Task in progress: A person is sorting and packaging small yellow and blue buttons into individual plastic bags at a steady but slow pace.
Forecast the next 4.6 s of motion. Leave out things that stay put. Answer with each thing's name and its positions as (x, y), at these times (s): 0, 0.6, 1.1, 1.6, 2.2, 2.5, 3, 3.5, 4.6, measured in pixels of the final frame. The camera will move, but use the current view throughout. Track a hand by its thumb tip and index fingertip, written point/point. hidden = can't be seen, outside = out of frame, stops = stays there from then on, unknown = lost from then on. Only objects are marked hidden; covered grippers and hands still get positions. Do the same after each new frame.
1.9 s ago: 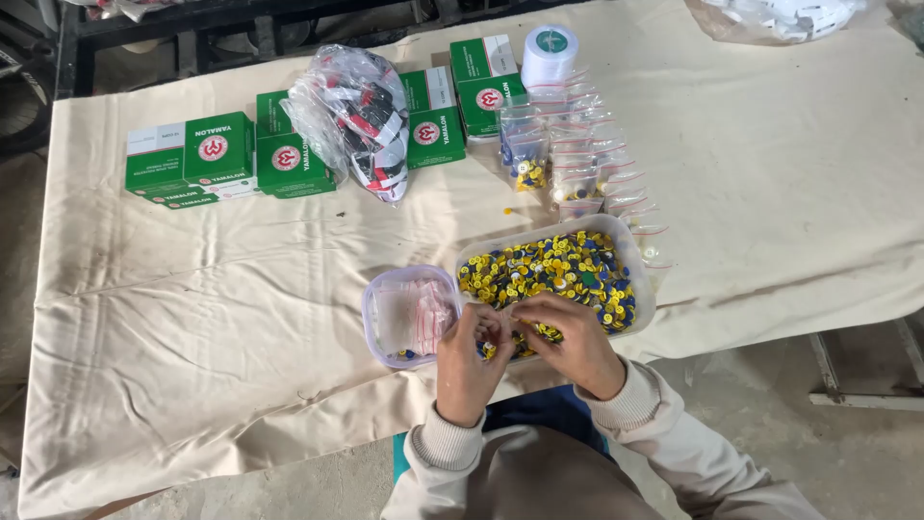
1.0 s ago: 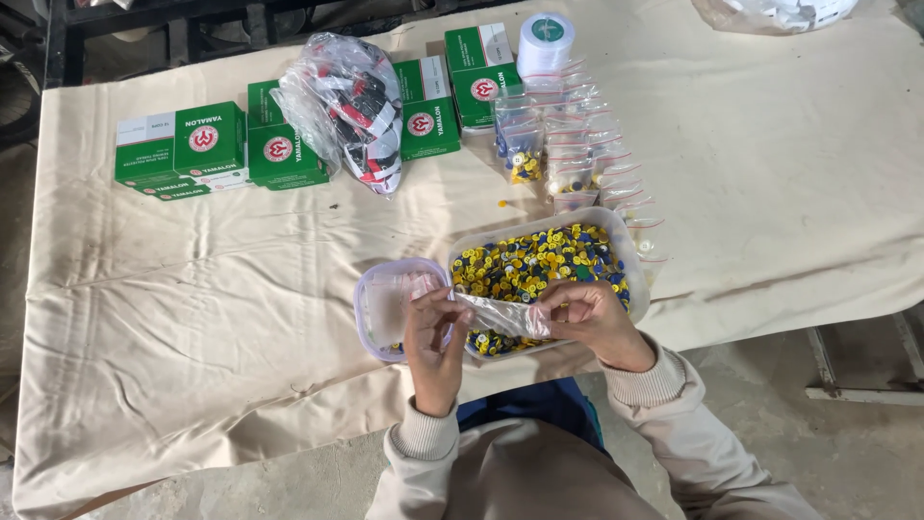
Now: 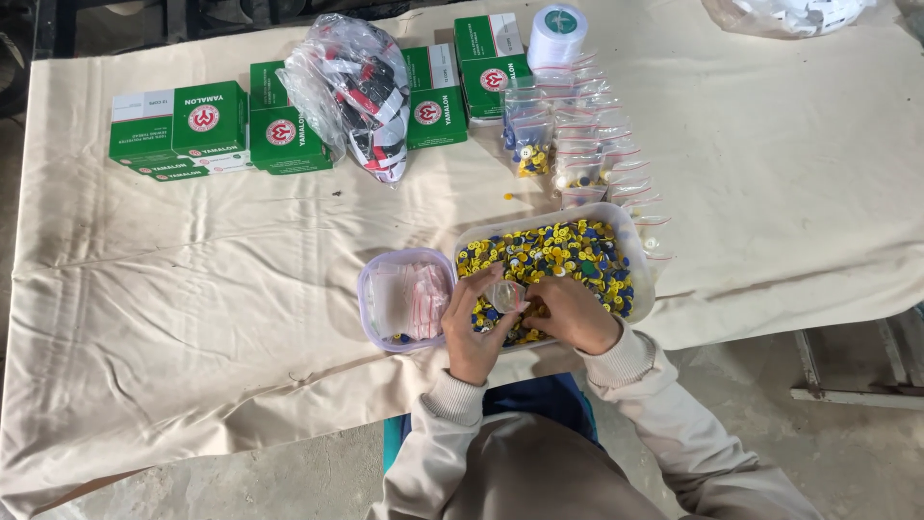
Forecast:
left hand: (519, 303)/(501, 268) (536, 302)/(512, 267) (539, 306)/(517, 274) stops
right hand: (521, 319)/(526, 303) (548, 287)/(546, 280) (521, 291)/(525, 284) (555, 295)/(548, 280) (533, 316)/(534, 309) (547, 291)/(539, 280) (523, 292)/(515, 288) (574, 274)/(571, 251) (531, 278)/(522, 272)

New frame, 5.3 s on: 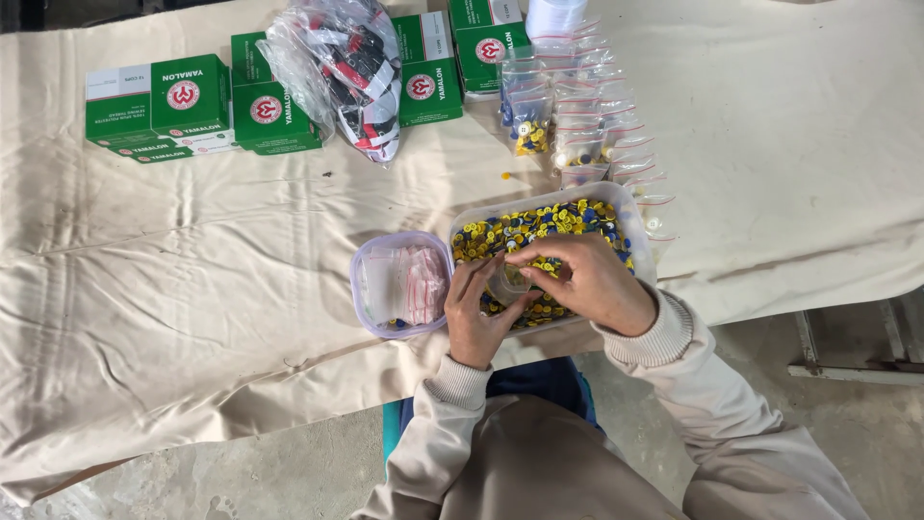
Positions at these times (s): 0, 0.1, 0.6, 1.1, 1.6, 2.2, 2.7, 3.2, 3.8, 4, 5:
small clear zip bag: (508, 282) (511, 278) (509, 279) (513, 280) (507, 280) (502, 280) (512, 281) (537, 247) (533, 258) (537, 264) (551, 262)
left hand: (532, 288)/(500, 254) (532, 290)/(499, 253) (535, 291)/(501, 254) (535, 291)/(501, 253) (536, 289)/(504, 257) (527, 283)/(498, 256) (538, 297)/(494, 241) (548, 254)/(564, 233) (517, 248)/(547, 248) (525, 255)/(547, 254) (563, 273)/(529, 218)
right hand: (523, 268)/(506, 263) (530, 258)/(517, 250) (536, 286)/(521, 264) (545, 272)/(540, 259) (528, 279)/(519, 270) (511, 273)/(505, 261) (528, 271)/(525, 272) (558, 242)/(551, 231) (537, 246)/(534, 208) (541, 252)/(534, 215) (567, 264)/(561, 259)

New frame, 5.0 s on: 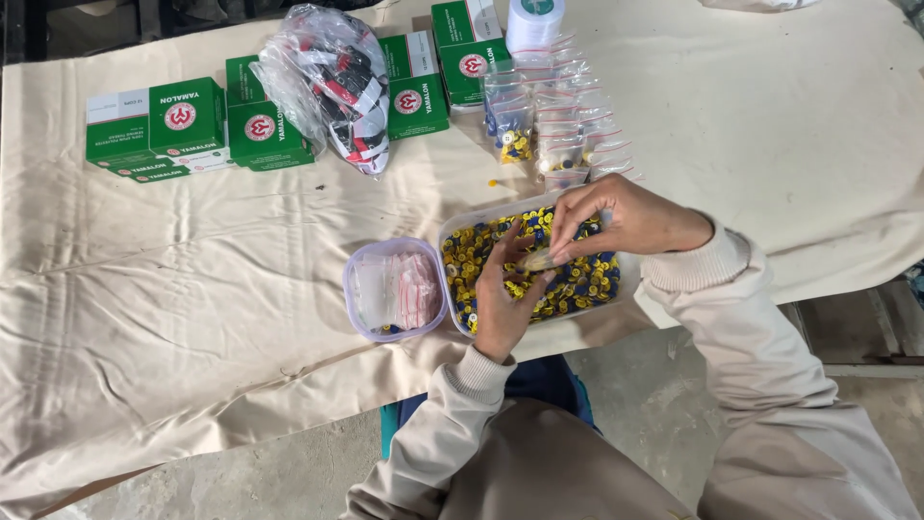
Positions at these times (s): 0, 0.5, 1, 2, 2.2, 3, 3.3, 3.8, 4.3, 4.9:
small clear zip bag: (539, 260) (537, 192) (520, 151) stops
small clear zip bag: hidden hidden hidden hidden hidden (472, 296) (475, 304) (497, 269) (479, 289) (482, 286)
left hand: (551, 272)/(517, 221) (513, 269)/(496, 229) (381, 299)/(382, 282) (357, 280)/(347, 283) (372, 283)/(341, 265) (471, 304)/(473, 304) (487, 301)/(487, 301) (502, 296)/(503, 306) (500, 294)/(499, 306) (450, 282)/(448, 283)
right hand: (553, 261)/(547, 257) (554, 169)/(550, 168) (526, 130)/(523, 128) (531, 236)/(527, 219) (529, 263)/(520, 248) (497, 299)/(489, 300) (498, 306)/(496, 299) (501, 310)/(505, 303) (512, 284)/(502, 291) (525, 295)/(519, 293)

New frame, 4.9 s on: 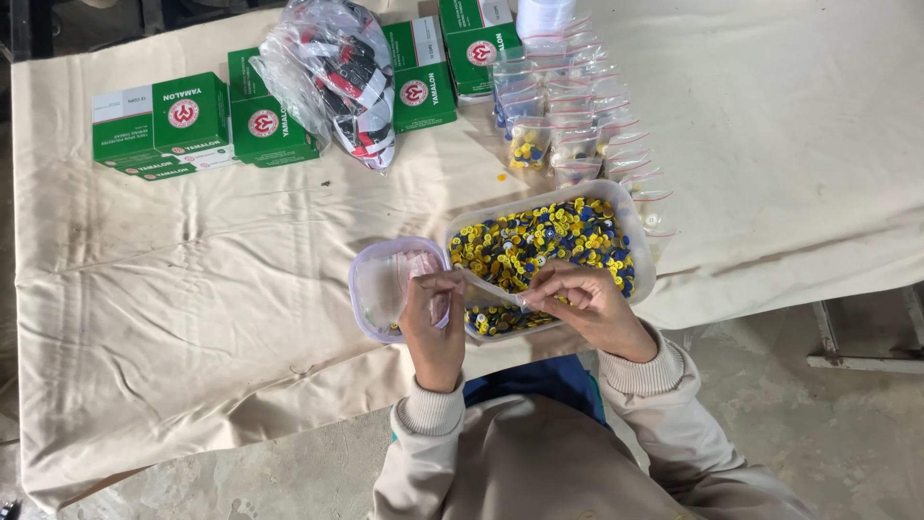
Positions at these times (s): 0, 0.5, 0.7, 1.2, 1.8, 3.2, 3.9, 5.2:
small clear zip bag: (487, 290) (493, 276) (506, 296) (513, 283) (523, 289) (519, 284) (517, 281) (511, 277)
left hand: (454, 285)/(452, 288) (502, 293)/(501, 308) (521, 308)/(516, 320) (526, 310)/(491, 252) (535, 293)/(515, 254) (540, 282)/(513, 249) (538, 279)/(508, 245) (535, 284)/(501, 252)
right hand: (531, 299)/(525, 298) (525, 285)/(516, 287) (513, 296)/(508, 291) (541, 277)/(546, 272) (595, 269)/(585, 245) (540, 260)/(535, 246) (519, 263)/(516, 255) (531, 286)/(523, 269)

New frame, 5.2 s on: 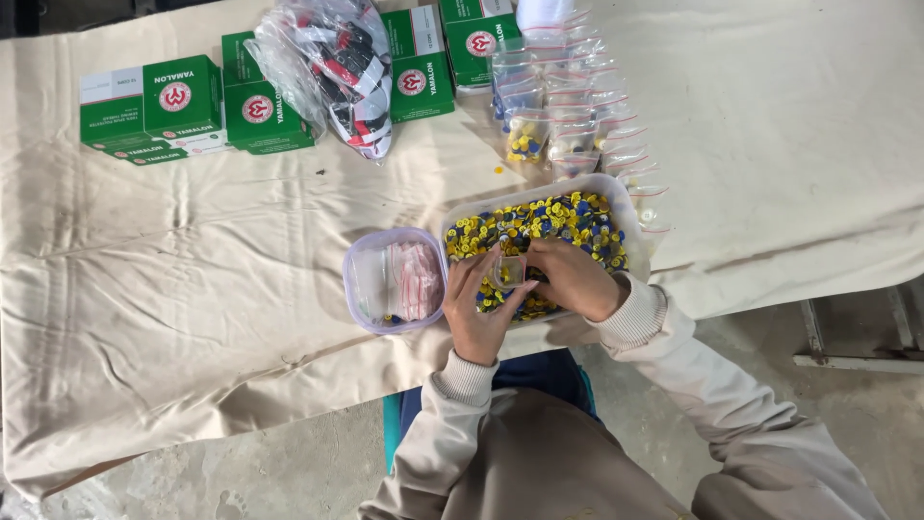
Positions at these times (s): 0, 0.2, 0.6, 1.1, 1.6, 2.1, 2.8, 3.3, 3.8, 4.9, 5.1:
right hand: (527, 281)/(519, 264) (528, 285)/(521, 275) (543, 259)/(535, 248) (517, 273)/(507, 262) (535, 285)/(520, 262) (526, 289)/(517, 279) (529, 266)/(517, 250) (523, 261)/(512, 253) (535, 289)/(526, 273) (535, 270)/(521, 253) (544, 262)/(531, 249)

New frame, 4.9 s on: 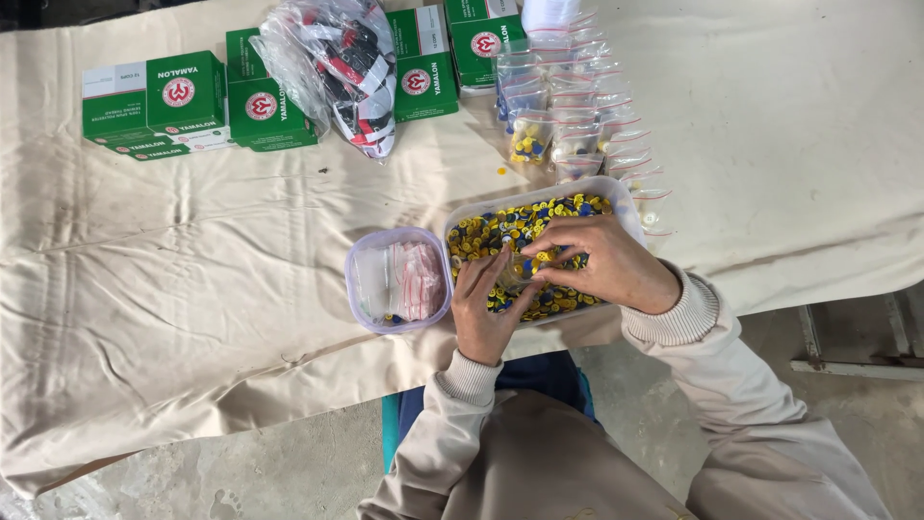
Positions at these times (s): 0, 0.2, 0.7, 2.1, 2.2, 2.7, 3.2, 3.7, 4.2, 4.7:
small clear zip bag: (517, 270) (521, 270) (526, 274) (535, 152) (534, 151) (524, 151) stops
small clear zip bag: hidden hidden hidden hidden hidden (380, 286) (471, 275) (506, 283) (465, 257) (487, 264)
left hand: (536, 280)/(507, 246) (536, 281)/(506, 246) (537, 283)/(504, 235) (355, 286)/(349, 271) (355, 273)/(343, 266) (367, 271)/(370, 268) (439, 273)/(427, 268) (505, 300)/(514, 299) (490, 288)/(493, 297) (448, 277)/(443, 267)
right hand: (538, 271)/(525, 254) (548, 263)/(535, 249) (539, 262)/(524, 249) (543, 127)/(541, 126) (542, 130)/(539, 124) (517, 187)/(514, 178) (501, 284)/(500, 282) (504, 296)/(516, 298) (500, 279)/(495, 277) (510, 280)/(508, 273)

